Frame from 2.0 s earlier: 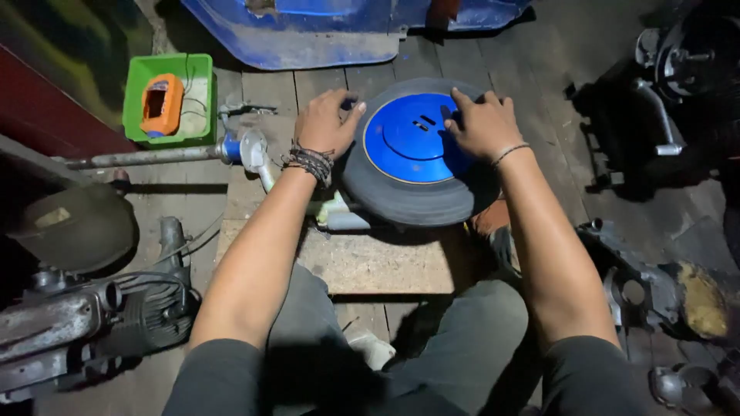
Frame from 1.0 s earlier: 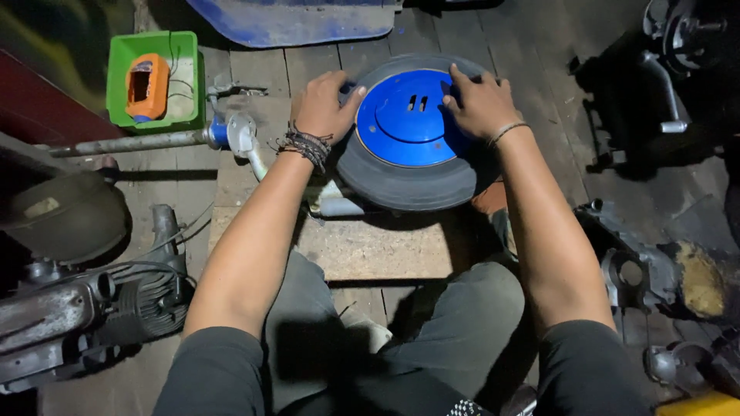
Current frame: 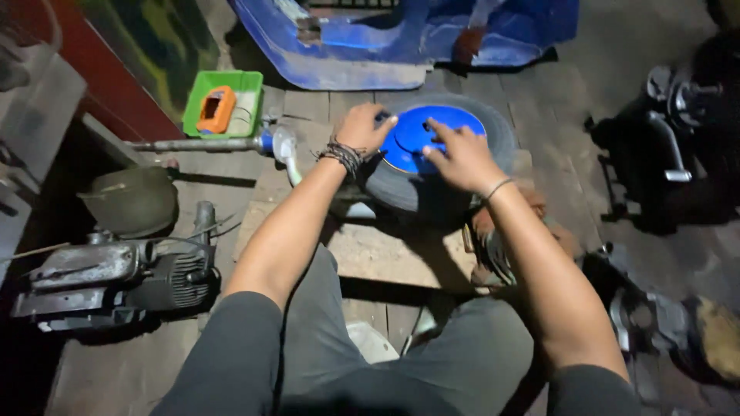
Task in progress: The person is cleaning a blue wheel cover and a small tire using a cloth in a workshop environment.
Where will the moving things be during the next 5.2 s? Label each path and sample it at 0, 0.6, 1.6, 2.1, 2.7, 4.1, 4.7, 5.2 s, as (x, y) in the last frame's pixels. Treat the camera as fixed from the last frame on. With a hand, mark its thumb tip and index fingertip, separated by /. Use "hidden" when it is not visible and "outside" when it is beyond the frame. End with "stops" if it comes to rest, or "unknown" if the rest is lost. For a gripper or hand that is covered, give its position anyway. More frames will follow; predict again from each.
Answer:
left hand: (396, 118)/(388, 116) (411, 129)/(402, 126) stops
right hand: (426, 152)/(429, 123) (463, 137)/(472, 120) (452, 133)/(461, 117) (451, 131)/(460, 117) (454, 134)/(459, 119) stops

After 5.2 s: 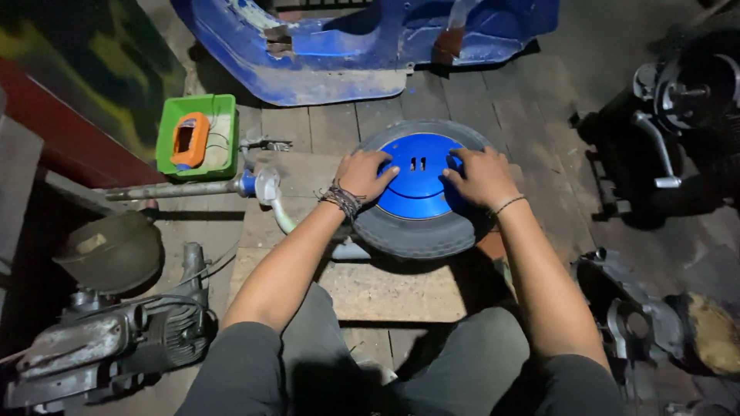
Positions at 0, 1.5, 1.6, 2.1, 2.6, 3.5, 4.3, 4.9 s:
left hand: (397, 167)/(392, 159) (394, 165)/(388, 159) (394, 165)/(388, 158) (396, 166)/(389, 159) (393, 167)/(387, 159) (385, 159)/(375, 153) (392, 161)/(388, 155) (396, 163)/(391, 155)
right hand: (447, 173)/(452, 155) (444, 171)/(451, 153) (445, 171)/(451, 154) (445, 170)/(451, 151) (444, 169)/(458, 149) (379, 224)/(379, 192) (455, 159)/(464, 142) (456, 161)/(460, 144)

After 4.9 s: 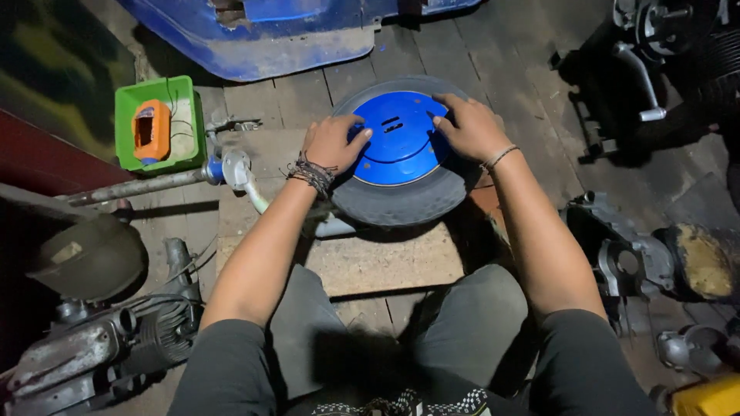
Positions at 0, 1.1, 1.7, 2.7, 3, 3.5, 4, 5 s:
left hand: (371, 128)/(365, 121) (362, 124)/(359, 126) (368, 126)/(361, 127) (365, 125)/(360, 127) (361, 119)/(357, 117) (273, 76)/(283, 77) (377, 145)/(361, 142) (360, 128)/(353, 131)
right hand: (433, 119)/(436, 99) (367, 178)/(361, 141) (438, 125)/(443, 98) (440, 125)/(446, 99) (440, 123)/(447, 97) (561, 68)/(537, 54) (417, 147)/(425, 149) (342, 198)/(349, 186)

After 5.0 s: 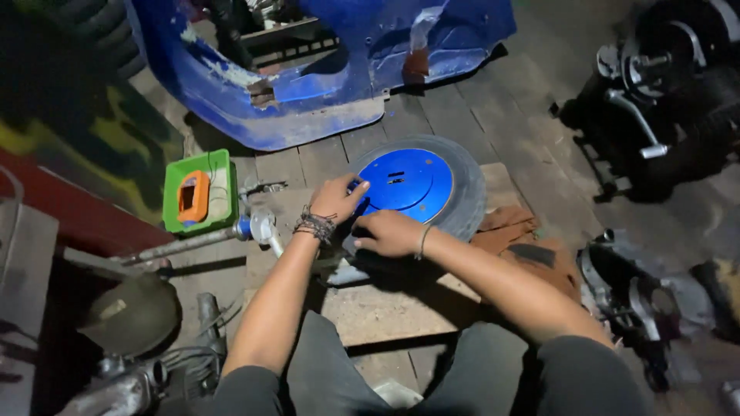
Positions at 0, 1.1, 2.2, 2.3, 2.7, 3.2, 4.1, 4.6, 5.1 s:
left hand: (369, 182)/(363, 184) (353, 172)/(341, 173) (361, 178)/(357, 183) (360, 177)/(357, 181) (360, 178)/(357, 182) (359, 182)/(356, 185) (340, 185)/(335, 186) (331, 182)/(329, 184) (297, 173)/(298, 179)
right hand: (354, 244)/(361, 233) (347, 247)/(341, 217) (366, 234)/(360, 207) (368, 230)/(363, 205) (420, 180)/(425, 170) (397, 195)/(406, 162) (364, 182)/(389, 153) (399, 176)/(429, 155) (339, 222)/(342, 191)

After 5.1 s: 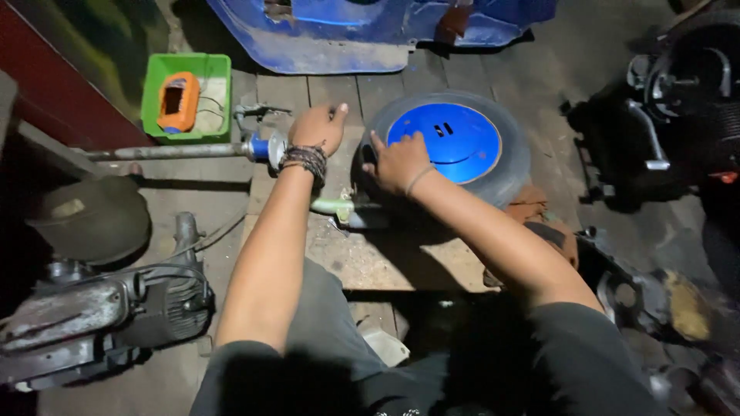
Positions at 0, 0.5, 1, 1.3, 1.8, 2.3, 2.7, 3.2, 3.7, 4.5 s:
left hand: (345, 103)/(335, 111) (359, 117)/(348, 123) (351, 118)/(339, 124) (356, 112)/(343, 118) (357, 108)/(348, 114) (363, 111)/(354, 118) (421, 142)/(403, 132) (433, 149)/(408, 125) (427, 148)/(410, 122) (450, 165)/(426, 140)
right hand: (367, 168)/(374, 136) (432, 163)/(448, 138) (439, 123)/(468, 129) (369, 201)/(394, 192) (378, 195)/(395, 193) (370, 171)/(390, 166) (447, 140)/(479, 124) (457, 154)/(489, 136) (449, 160)/(483, 136) (509, 140)/(525, 129)

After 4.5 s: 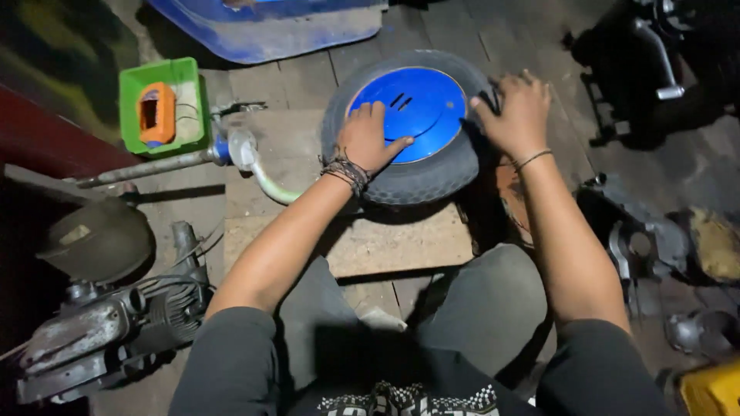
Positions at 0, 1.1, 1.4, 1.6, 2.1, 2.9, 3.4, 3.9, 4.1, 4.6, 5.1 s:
brown cloth: (512, 196) (481, 98) (469, 76) (474, 85) (470, 66) (456, 62) (481, 91) (450, 95) (443, 128) (436, 63) (454, 99)
left hand: (411, 137)/(383, 114) (427, 138)/(400, 81) (428, 141)/(400, 89) (429, 133)/(398, 89) (419, 145)/(395, 98) (410, 146)/(386, 93) (419, 137)/(388, 87) (414, 151)/(387, 81) (416, 146)/(387, 82) (409, 147)/(395, 83) (419, 135)/(395, 82)
right hand: (471, 99)/(491, 82) (497, 89)/(499, 80) (455, 86)/(453, 77) (456, 94)/(455, 87) (455, 95)/(451, 83) (439, 94)/(451, 68) (481, 61)/(504, 74) (442, 132)/(456, 132) (422, 170)/(438, 178) (442, 86)/(457, 89) (472, 68)/(467, 87)

